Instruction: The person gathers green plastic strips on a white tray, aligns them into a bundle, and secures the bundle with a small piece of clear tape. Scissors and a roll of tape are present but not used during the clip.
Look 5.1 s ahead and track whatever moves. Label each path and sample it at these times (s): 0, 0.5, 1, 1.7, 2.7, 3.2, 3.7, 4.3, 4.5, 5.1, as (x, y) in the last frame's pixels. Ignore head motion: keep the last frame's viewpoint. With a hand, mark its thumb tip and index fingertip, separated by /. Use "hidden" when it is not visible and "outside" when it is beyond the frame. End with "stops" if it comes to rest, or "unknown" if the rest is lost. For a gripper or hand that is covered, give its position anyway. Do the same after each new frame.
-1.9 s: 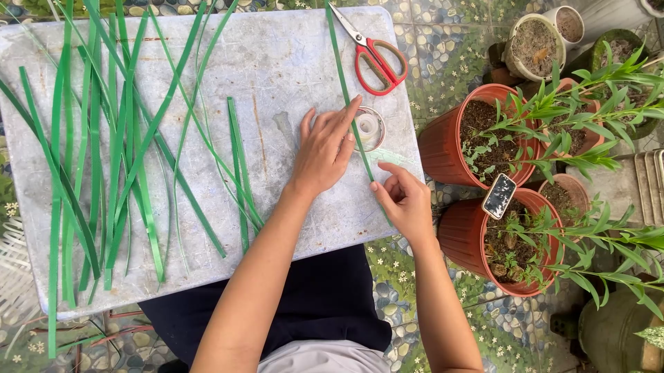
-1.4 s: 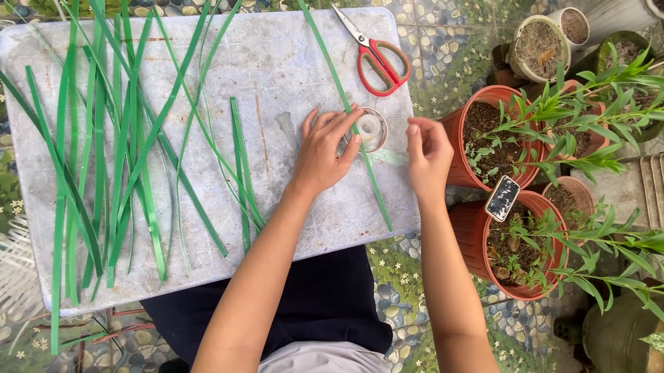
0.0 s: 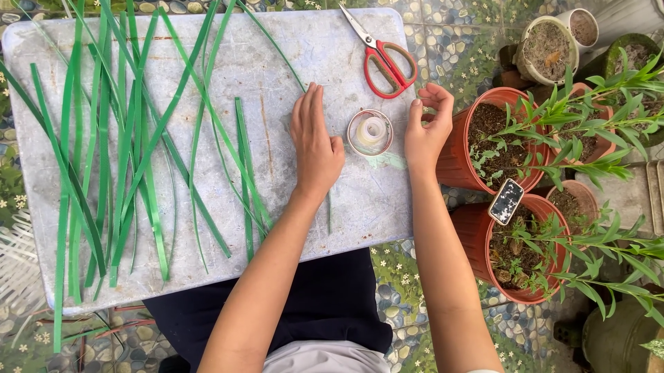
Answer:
right hand: (419, 102)/(429, 87) (397, 79)/(421, 55) (388, 88)/(419, 41) (426, 130)/(419, 116) (417, 119)/(404, 106) (417, 114)/(399, 98) (406, 112)/(392, 107) (390, 118)/(387, 113) stops

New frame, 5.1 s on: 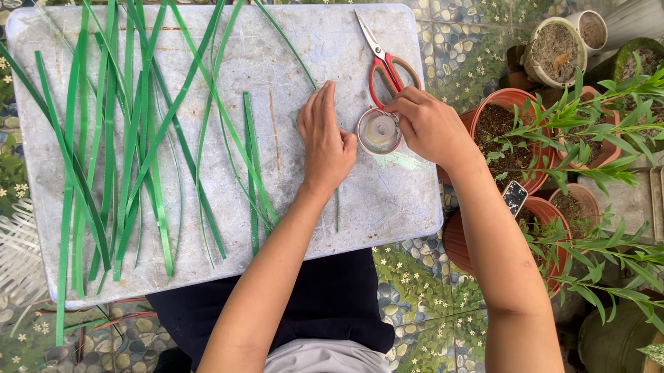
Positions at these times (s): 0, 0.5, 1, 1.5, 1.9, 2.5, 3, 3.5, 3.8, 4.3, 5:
right hand: (403, 115)/(393, 115) (404, 118)/(392, 112) (399, 125)/(388, 119) (390, 121)/(386, 123) (383, 119)/(380, 124) (373, 131)/(373, 136) (380, 156)/(379, 157) (397, 159)/(386, 154) (402, 158)/(391, 153) stops

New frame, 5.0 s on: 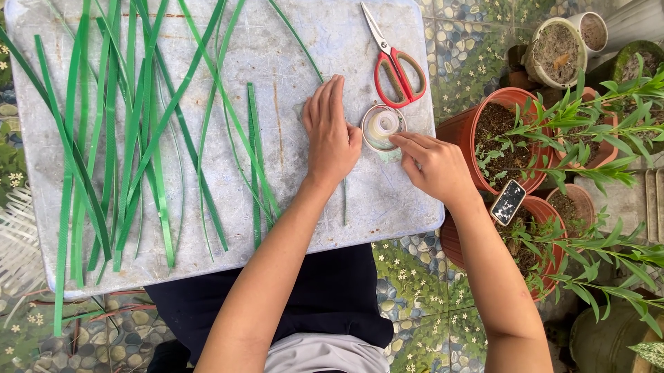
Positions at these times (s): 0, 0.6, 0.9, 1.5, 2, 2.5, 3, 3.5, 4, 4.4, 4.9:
right hand: (408, 149)/(393, 144) (408, 148)/(395, 143) (407, 151)/(395, 148) (394, 149)/(388, 133) (382, 144)/(382, 129) (380, 143)/(384, 131) (387, 131)/(393, 140) (381, 135)/(383, 134) (374, 148)/(382, 125) (374, 145)/(385, 125) (377, 154)/(389, 132)

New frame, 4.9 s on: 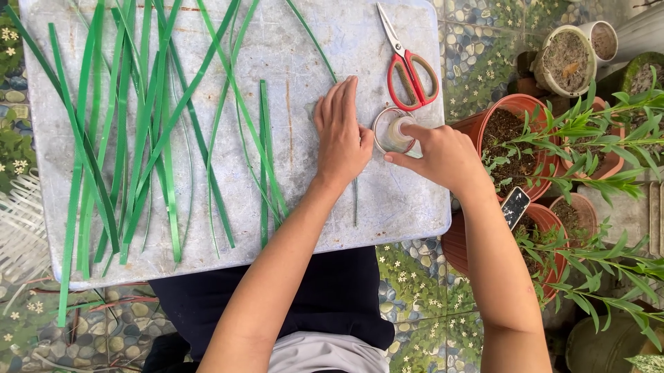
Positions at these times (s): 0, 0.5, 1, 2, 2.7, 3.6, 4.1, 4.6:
right hand: (389, 157)/(401, 135) (383, 164)/(400, 138) (380, 153)/(402, 134) (382, 152)/(403, 128) (389, 138)/(399, 132) (378, 142)/(395, 131) (385, 143)/(400, 113) (380, 136)/(387, 114)

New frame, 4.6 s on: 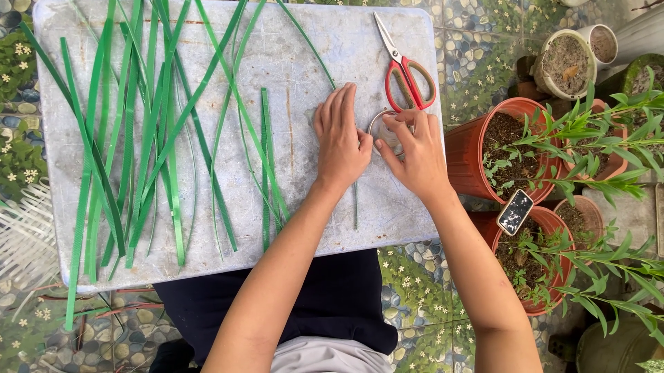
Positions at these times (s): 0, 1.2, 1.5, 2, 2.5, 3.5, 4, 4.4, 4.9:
long green plastic strip: (341, 106) (341, 106) (341, 106) (341, 106) (329, 112) (312, 123) (310, 125) stops
clear tape roll in ring holder: (392, 133) (395, 134) (394, 133) (394, 135) (394, 135) (407, 137) (405, 135) (405, 136) (397, 136)
left hand: (358, 138)/(353, 86) (358, 134)/(353, 84) (358, 134)/(352, 84) (355, 134)/(351, 86) (349, 134)/(360, 92) (339, 151)/(338, 114) (335, 152)/(333, 117) (335, 151)/(332, 116) (334, 149)/(328, 116)
right hand: (378, 140)/(385, 118) (386, 146)/(411, 104) (387, 144)/(417, 101) (400, 137)/(427, 113) (403, 158)/(414, 148) (394, 160)/(437, 121) (391, 160)/(435, 119) (394, 152)/(441, 117) (422, 91)/(429, 67)

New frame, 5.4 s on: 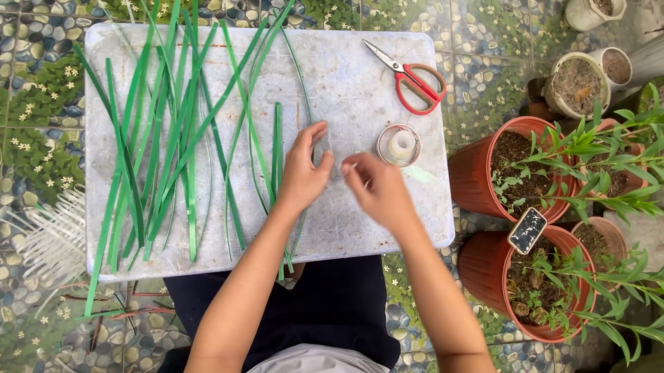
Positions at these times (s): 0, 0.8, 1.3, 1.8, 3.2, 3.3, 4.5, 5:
long green plastic strip: (312, 140) (342, 138) (229, 148) (160, 119) hidden hidden hidden hidden
short dark green plastic strip: (276, 189) (279, 191) (284, 193) (290, 192) (364, 137) (353, 154) (333, 155) (340, 156)
short green plastic strip: (280, 189) (271, 190) (279, 192) (286, 191) (277, 157) (286, 165) (264, 177) (264, 177)
long light green plastic strip: (255, 140) (255, 140) (255, 140) (255, 140) (255, 140) (255, 140) (301, 181) (312, 162)
left hand: (328, 154)/(326, 125) (287, 185)/(263, 187) (293, 194)/(288, 192) (297, 186)/(283, 179) (278, 164)/(281, 159) (284, 163)/(284, 161) (299, 171)/(298, 175) (308, 164)/(309, 165)
right hand: (344, 171)/(342, 166) (339, 165)/(338, 144) (222, 135)/(208, 107) (137, 158)/(157, 106) (353, 186)/(344, 186) (341, 192)/(335, 189) (326, 195)/(320, 184) (333, 195)/(328, 182)

